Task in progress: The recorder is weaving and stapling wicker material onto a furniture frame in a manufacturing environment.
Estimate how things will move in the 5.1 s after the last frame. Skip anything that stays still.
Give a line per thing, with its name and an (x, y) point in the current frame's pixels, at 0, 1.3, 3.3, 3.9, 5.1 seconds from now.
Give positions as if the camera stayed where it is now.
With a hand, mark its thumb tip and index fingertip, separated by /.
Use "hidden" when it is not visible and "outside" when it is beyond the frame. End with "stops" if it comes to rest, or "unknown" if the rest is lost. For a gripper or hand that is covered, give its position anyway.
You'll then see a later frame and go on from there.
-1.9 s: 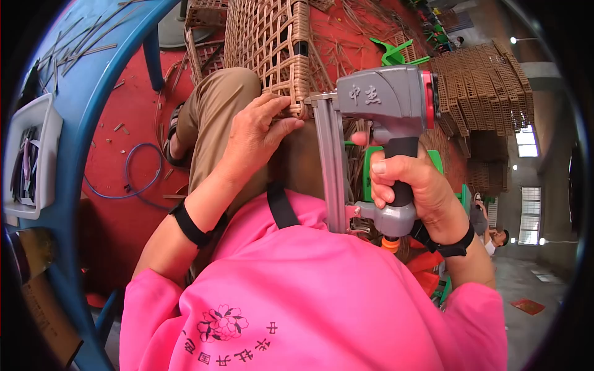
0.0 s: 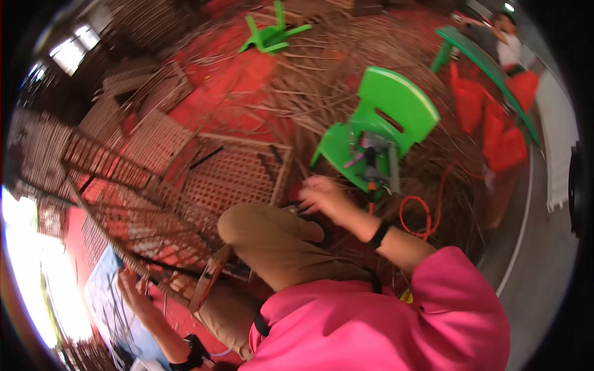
woven wicker furniture frame: (148, 213) (140, 207) (465, 99) (456, 85) (456, 85)
left hand: (122, 276)/(124, 266) (128, 231)/(120, 223) (237, 148)/(222, 121) (160, 216)/(150, 207) (165, 248)/(158, 241)
right hand: (307, 194)/(303, 187) (221, 259)/(220, 262) (437, 92)/(440, 95) (406, 87)/(411, 94) (399, 95)/(409, 84)

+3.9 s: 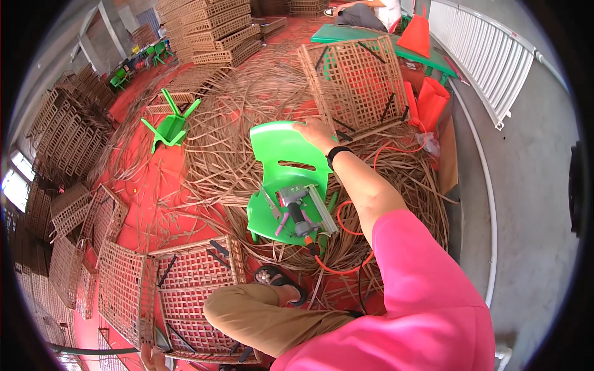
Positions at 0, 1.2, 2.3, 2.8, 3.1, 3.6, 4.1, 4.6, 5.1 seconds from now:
left hand: (153, 344)/(143, 339) (171, 367)/(163, 363) outside (194, 370)/(194, 369) outside/(199, 369) outside (134, 283)/(148, 297) (121, 236)/(122, 245) (120, 164)/(119, 170)
right hand: (295, 126)/(305, 128) (293, 138)/(297, 121) (292, 121)/(312, 112) (307, 116)/(328, 104) (300, 128)/(316, 109) (299, 145)/(322, 134) (290, 158)/(308, 143) (291, 164)/(309, 153) (298, 154)/(311, 171)

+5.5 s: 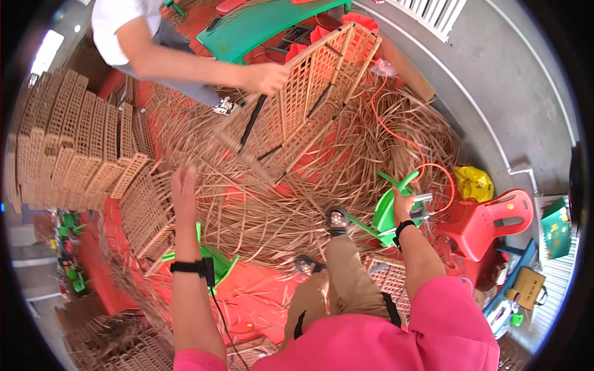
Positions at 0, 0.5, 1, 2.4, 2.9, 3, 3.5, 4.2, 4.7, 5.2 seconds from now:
grey pneumatic staple gun: (419, 208) (419, 208) (419, 208) (419, 208) (419, 208) (419, 208) (419, 208) (420, 216) (429, 224) (426, 226)
woven wicker furniture frame: (299, 100) (314, 123) (317, 130) (306, 179) (321, 177) stops
small green plastic chair: (394, 213) (394, 213) (394, 213) (394, 213) (394, 213) (394, 213) (394, 207) (373, 207) (383, 210) (378, 218)
left hand: (194, 174)/(190, 174) (232, 162)/(232, 149) (278, 147)/(276, 143) (290, 243)/(289, 238) (295, 239)/(294, 240) (298, 232)/(296, 235) (392, 204)/(384, 197) (389, 216)/(385, 206) (401, 221)/(394, 209) (392, 231)/(383, 219)
right hand: (393, 190)/(413, 194) (358, 197)/(371, 192) (304, 210)/(282, 212) (337, 215)/(345, 215) (348, 230)/(351, 229) (355, 239)/(354, 239) (410, 248)/(411, 249) (406, 242)/(406, 238) (410, 248)/(410, 244) (405, 256)/(403, 250)

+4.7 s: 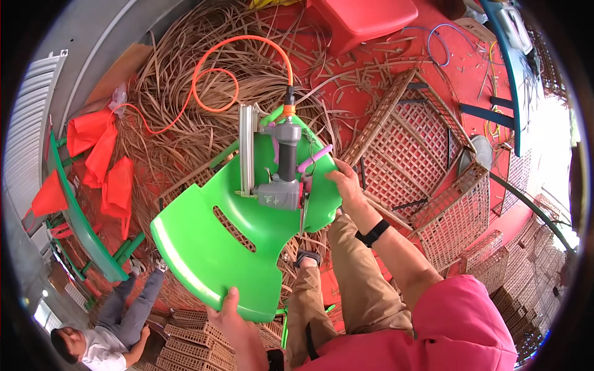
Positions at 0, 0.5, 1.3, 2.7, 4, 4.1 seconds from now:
grey pneumatic staple gun: (280, 165) (269, 204) (311, 104) (311, 94) stops
small green plastic chair: (249, 218) (247, 252) (268, 127) (289, 111) stops
left hand: (232, 291)/(219, 279) (231, 335)/(220, 325) (240, 153)/(231, 145) (239, 141)/(222, 137) (299, 315)/(301, 314) (299, 314)/(302, 312)
right hand: (328, 174)/(324, 163) (329, 207)/(323, 194) (338, 132)/(336, 128) (413, 196)/(426, 194) (457, 232)/(459, 218) (459, 230)/(460, 218)

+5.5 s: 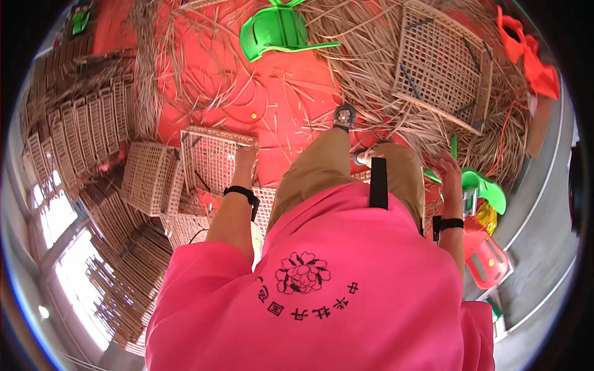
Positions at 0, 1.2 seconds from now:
left hand: (258, 147)/(259, 152) (334, 210)/(330, 208)
right hand: (444, 162)/(442, 154) (420, 98)/(423, 99)

